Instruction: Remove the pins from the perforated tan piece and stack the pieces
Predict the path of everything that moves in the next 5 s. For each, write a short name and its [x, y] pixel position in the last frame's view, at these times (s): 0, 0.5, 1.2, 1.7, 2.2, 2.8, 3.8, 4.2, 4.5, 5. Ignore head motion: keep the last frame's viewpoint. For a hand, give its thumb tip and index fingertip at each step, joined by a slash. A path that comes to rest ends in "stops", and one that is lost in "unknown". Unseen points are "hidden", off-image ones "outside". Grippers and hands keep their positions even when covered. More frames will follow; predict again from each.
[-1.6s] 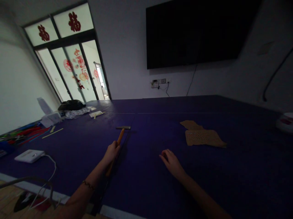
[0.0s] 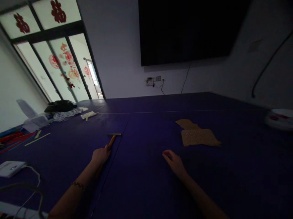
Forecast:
perforated rectangular tan piece: [199, 137] [199, 137] [197, 135] [162, 144] [154, 151] [164, 156] [164, 157] [165, 157] [166, 157] [163, 155]
bunch of small metal pins: hidden hidden hidden [150, 140] [144, 146] hidden hidden hidden hidden [154, 150]
left hand: [110, 151]/[107, 151] [146, 160]/[148, 159] [184, 143]/[185, 140] [145, 150]/[147, 148] [143, 151]/[144, 149] [152, 154]/[154, 152] stops
right hand: [164, 154]/[164, 154] [195, 147]/[196, 147] [195, 146]/[195, 149] [180, 146]/[180, 145] [171, 152]/[172, 150] [158, 153]/[157, 151] [161, 152]/[159, 154] [160, 153]/[157, 154] [161, 156]/[157, 156] [164, 152]/[161, 151]

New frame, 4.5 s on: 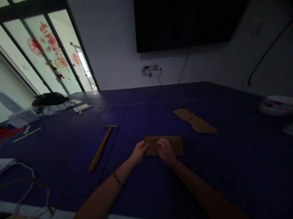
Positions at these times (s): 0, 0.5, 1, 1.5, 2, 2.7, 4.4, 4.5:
right hand: [159, 145]/[155, 145] [162, 141]/[158, 140] [157, 141]/[156, 142] [157, 141]/[157, 143] [160, 142]/[158, 143] unknown

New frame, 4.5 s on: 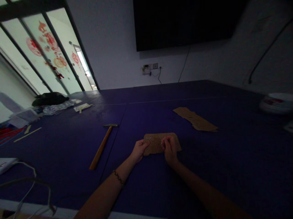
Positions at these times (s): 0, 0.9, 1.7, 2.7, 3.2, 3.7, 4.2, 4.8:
right hand: [164, 140]/[163, 142] [156, 142]/[155, 141] [155, 142]/[154, 143] [163, 140]/[162, 144] [165, 138]/[167, 138] unknown

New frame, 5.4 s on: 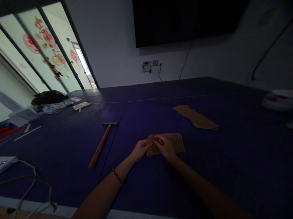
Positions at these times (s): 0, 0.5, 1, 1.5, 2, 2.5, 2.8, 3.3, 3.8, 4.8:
left hand: [153, 144]/[155, 144] [153, 144]/[155, 144] [150, 140]/[152, 140] [154, 146]/[155, 145] [153, 145]/[155, 146] [152, 144]/[153, 144] [149, 141]/[151, 139] [149, 140]/[151, 139] [153, 145]/[155, 144] [154, 145]/[154, 148]
right hand: [154, 142]/[154, 140] [154, 142]/[153, 142] [162, 139]/[162, 144] [154, 141]/[154, 140] [154, 142]/[154, 143] [154, 143]/[154, 143] [164, 136]/[165, 139] [168, 132]/[169, 137] [154, 141]/[154, 140] [154, 142]/[152, 143]

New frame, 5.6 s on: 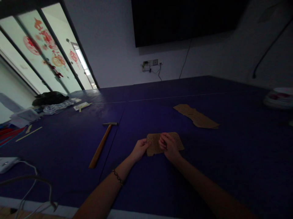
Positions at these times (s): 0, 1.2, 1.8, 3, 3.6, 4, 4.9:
perforated rectangular tan piece: [164, 142] [167, 142] [164, 141] [158, 138] stops
bunch of small metal pins: hidden hidden hidden [163, 144] [159, 146] [157, 147] [155, 146]
left hand: [153, 143]/[155, 143] [155, 146]/[156, 147] [151, 141]/[152, 143] [145, 140]/[144, 137] [162, 152]/[156, 152] [160, 151]/[153, 150] [158, 150]/[159, 153]
right hand: [161, 136]/[162, 139] [152, 143]/[150, 142] [152, 143]/[152, 144] [161, 135]/[163, 138] [158, 136]/[158, 139] [153, 138]/[155, 141] [158, 137]/[154, 141]

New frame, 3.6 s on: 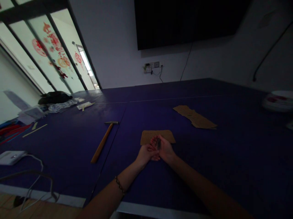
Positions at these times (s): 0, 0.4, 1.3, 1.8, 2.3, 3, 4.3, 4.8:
wooden-handled hammer: [103, 141] [103, 141] [103, 141] [103, 141] [103, 141] [103, 141] [107, 140] [111, 139]
left hand: [160, 150]/[155, 150] [158, 149]/[152, 148] [157, 148]/[158, 151] [152, 147]/[154, 142] [134, 150]/[135, 153] [94, 150]/[95, 153] [109, 142]/[104, 141] [108, 141]/[106, 141]
right hand: [157, 135]/[157, 138] [153, 137]/[154, 140] [157, 136]/[153, 139] [156, 137]/[150, 139] [149, 141]/[142, 143] [148, 141]/[141, 146] stops

